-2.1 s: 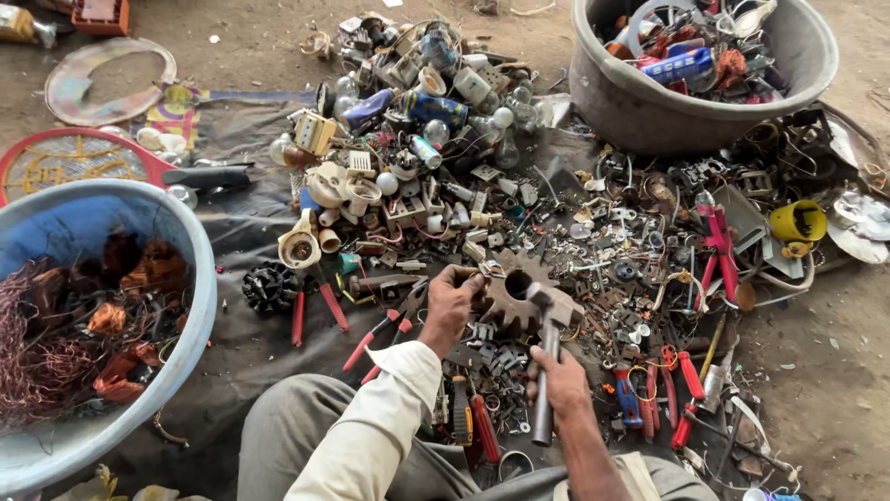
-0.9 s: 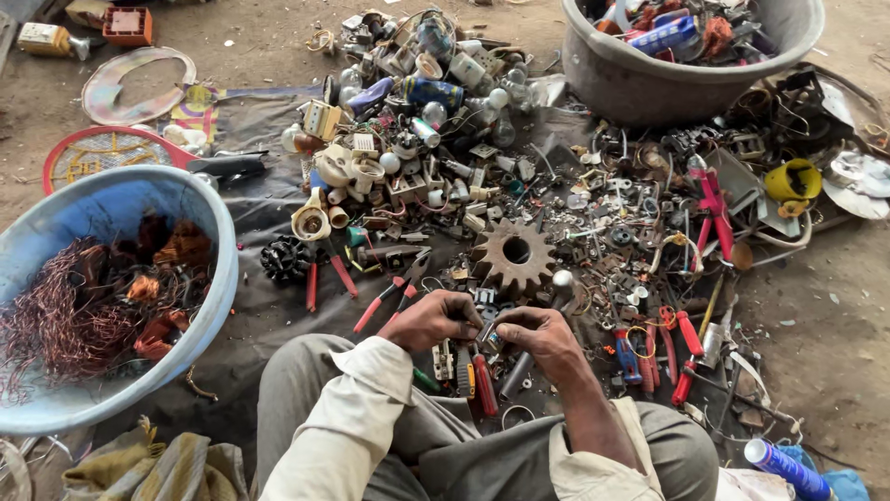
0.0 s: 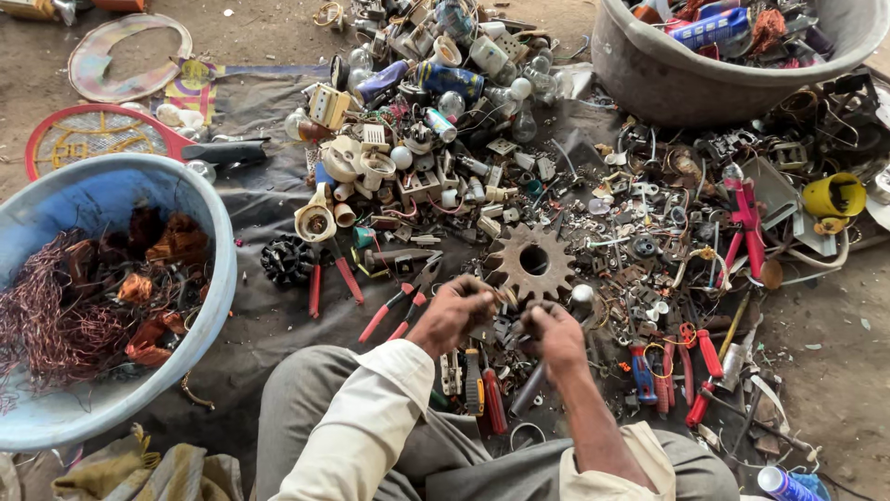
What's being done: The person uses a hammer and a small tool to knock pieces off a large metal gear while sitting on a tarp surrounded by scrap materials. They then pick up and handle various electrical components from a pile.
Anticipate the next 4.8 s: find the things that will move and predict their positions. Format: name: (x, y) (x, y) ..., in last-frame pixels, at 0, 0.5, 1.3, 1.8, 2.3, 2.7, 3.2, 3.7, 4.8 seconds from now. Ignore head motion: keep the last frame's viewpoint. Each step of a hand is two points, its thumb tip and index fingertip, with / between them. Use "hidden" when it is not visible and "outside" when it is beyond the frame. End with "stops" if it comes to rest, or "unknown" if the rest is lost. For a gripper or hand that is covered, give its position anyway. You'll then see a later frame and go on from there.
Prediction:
small copper-wound transformer: (498, 298) (465, 280) (454, 281) (462, 290) (468, 281) (454, 275) (450, 279) (457, 286) (460, 285)
grey and orange handled screwdriver: (473, 376) (473, 376) (532, 331) (513, 337) (513, 336) (467, 370) (478, 386) stops
red handled screwdriver: (492, 391) (492, 391) (492, 391) (492, 391) (492, 391) (492, 391) (498, 404) (525, 355) (488, 338)
left hand: (490, 296)/(489, 294) (457, 262)/(462, 259) (453, 240)/(449, 259) (470, 249)/(457, 267) (476, 249)/(469, 267) (437, 230)/(442, 253) (441, 234)/(440, 258) (444, 237)/(450, 265) (448, 249)/(459, 275)
right hand: (533, 313)/(521, 314) (474, 354)/(495, 353) (527, 349)/(521, 332) (509, 352)/(509, 327) (505, 344)/(509, 328) (470, 381)/(483, 374) (491, 385)/(507, 393) (526, 340)/(510, 332) (478, 340)/(475, 336)

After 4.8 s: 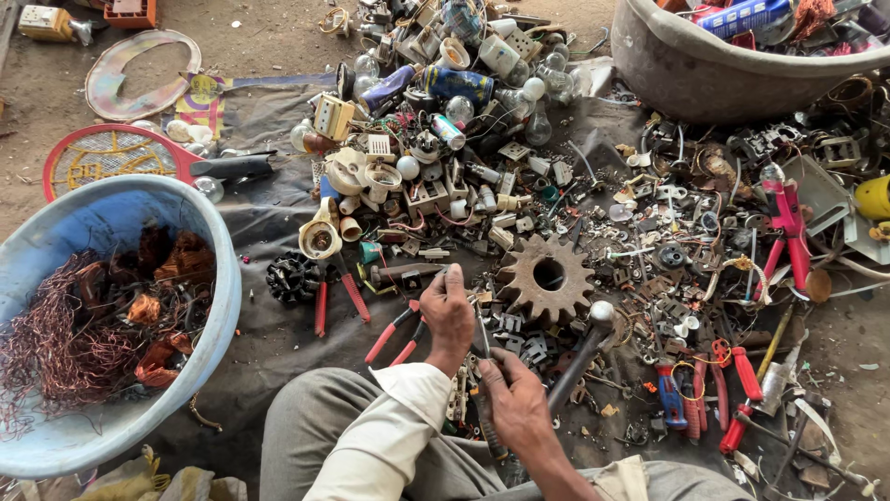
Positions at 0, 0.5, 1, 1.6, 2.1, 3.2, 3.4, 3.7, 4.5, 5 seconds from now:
small copper-wound transformer: (464, 303) (471, 310) (478, 316) (520, 312) (514, 302) (505, 302) (509, 305) (517, 322) (522, 344) (526, 351)
red handled screwdriver: (491, 365) (539, 324) (519, 352) (545, 321) (504, 393) stops
left hand: (452, 266)/(464, 293) (440, 265)/(452, 293) (450, 269)/(468, 293) (511, 292)/(525, 296) (497, 285)/(517, 283) (483, 283)/(505, 281) (490, 288)/(508, 287) (504, 286)/(528, 303) (521, 316)/(527, 330) (526, 330)/(526, 339)
right hand: (483, 364)/(482, 357) (525, 332)/(521, 330) (497, 355)/(511, 344) (529, 323)/(540, 306) (528, 331)/(535, 323) (537, 335)/(565, 304) (525, 328)/(531, 317) (571, 325)/(591, 299) (517, 365)/(524, 329) (528, 371)/(528, 342)

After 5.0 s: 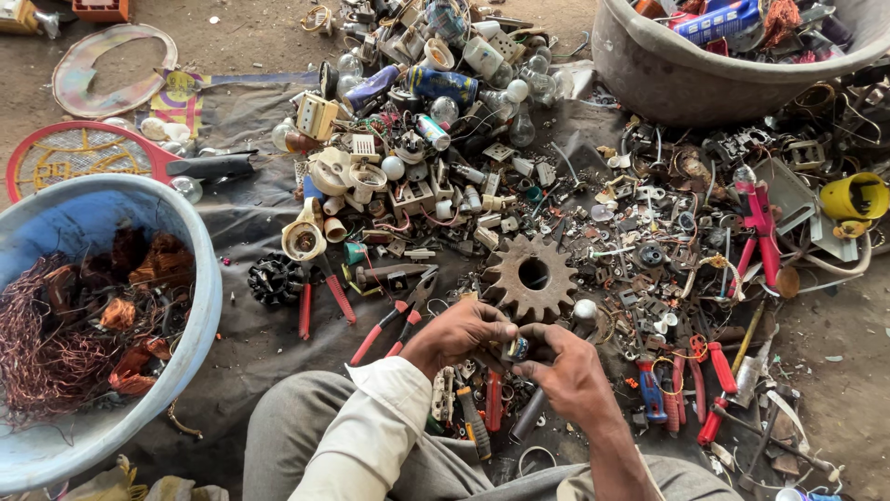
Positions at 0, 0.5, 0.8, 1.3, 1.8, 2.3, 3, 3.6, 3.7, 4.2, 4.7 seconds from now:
small copper-wound transformer: (515, 347) (510, 331) (513, 341) (515, 341) (518, 341) (490, 310) (511, 317) (484, 308) (488, 312) (508, 319) (503, 320)
small slotted grey metal plate: hidden (552, 322) (549, 283) stops
left hand: (514, 326)/(514, 335) (503, 310)/(509, 314) (507, 326)/(509, 326) (508, 328)/(510, 333) (517, 340)/(517, 336) (490, 288)/(494, 287) (505, 302)/(512, 309) (482, 278)/(485, 290) (483, 280)/(489, 291) (502, 320)/(513, 315) (480, 280)/(502, 309)
right hand: (517, 366)/(516, 338) (549, 331)/(556, 316) (525, 334)/(518, 339) (530, 333)/(518, 337) (527, 333)/(523, 340) (568, 318)/(578, 310) (523, 317)/(519, 314) (538, 319)/(535, 320) (566, 312)/(560, 306) (510, 324)/(509, 307) (518, 323)/(515, 306)

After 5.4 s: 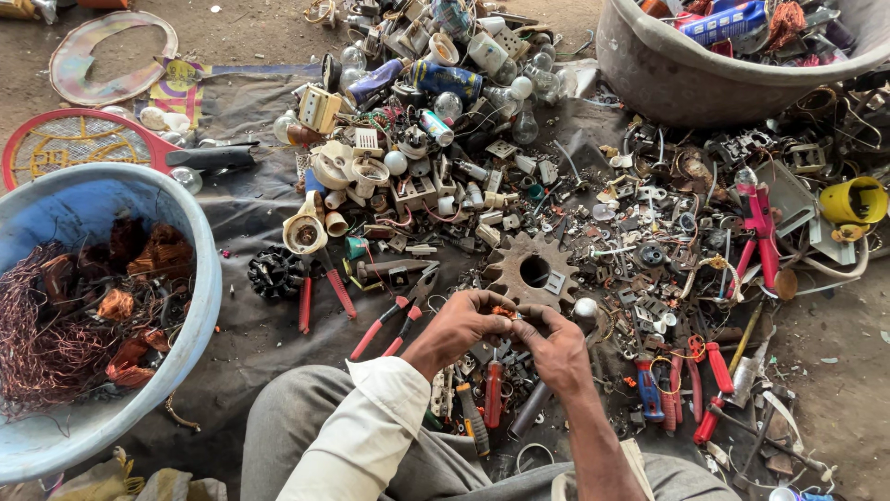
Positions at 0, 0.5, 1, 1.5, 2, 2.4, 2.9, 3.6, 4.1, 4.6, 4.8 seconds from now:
left hand: (510, 322)/(513, 310) (512, 327)/(517, 313) (507, 321)/(516, 306) (499, 328)/(506, 282) (507, 325)/(509, 297) (513, 324)/(510, 296) (507, 310)/(511, 290) (506, 308)/(504, 286) (504, 306)/(508, 297) (502, 302)/(504, 295) (495, 295)/(494, 288)
right hand: (517, 323)/(515, 312) (521, 323)/(518, 308) (521, 321)/(510, 311) (516, 325)/(509, 315) (518, 319)/(510, 308) (517, 320)/(508, 313) (524, 316)/(516, 307) (527, 312)/(517, 307) (521, 315)/(516, 309) (527, 313)/(524, 309) (531, 311)/(527, 306)

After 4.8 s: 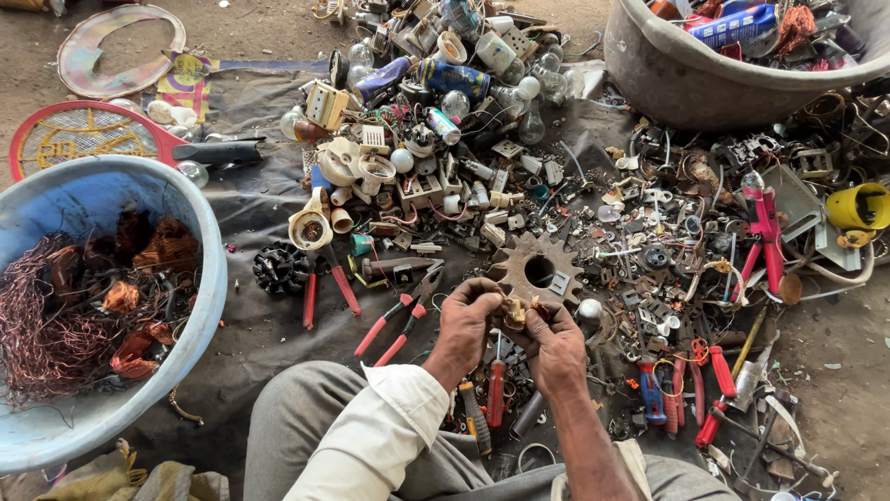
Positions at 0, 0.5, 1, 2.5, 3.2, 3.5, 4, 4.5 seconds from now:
small copper-wound transformer: (515, 313) (524, 319) (527, 314) (518, 331) (515, 332) (518, 331) (506, 303) (512, 324)
left hand: (499, 295)/(498, 288) (477, 285)/(474, 279) (504, 302)/(502, 292) (509, 308)/(514, 311) (508, 310)/(511, 308) (514, 311)/(516, 308) (493, 292)/(495, 293) (500, 298)/(506, 305)
right hand: (535, 312)/(530, 307) (537, 312)/(533, 306) (520, 319)/(523, 308) (519, 325)/(519, 307) (533, 330)/(523, 317) (531, 329)/(524, 315) (532, 320)/(539, 298) (512, 331)/(513, 307)

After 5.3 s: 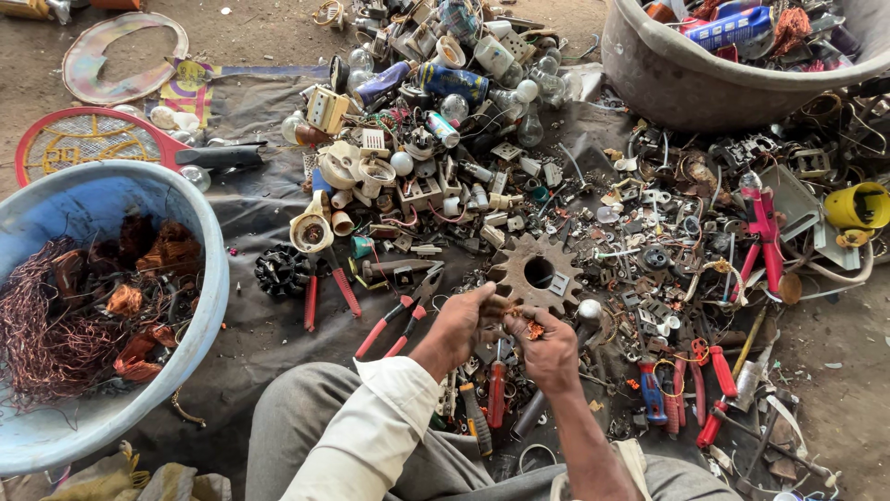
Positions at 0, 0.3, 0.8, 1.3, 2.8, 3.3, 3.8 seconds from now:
small copper-wound transformer: (510, 313) (510, 332) (531, 325) (537, 322) (469, 279) (538, 339) (511, 318)
left hand: (488, 282)/(507, 301) (504, 301)/(520, 306) (452, 263)/(468, 294) (512, 303)/(518, 297) (461, 264)/(469, 267) (525, 327)/(532, 332) (501, 305)/(510, 308)
right hand: (510, 323)/(508, 318) (512, 329)/(514, 308) (542, 304)/(534, 296) (558, 307)/(542, 291) (545, 305)/(545, 277) (553, 320)/(567, 305) (530, 305)/(511, 302)

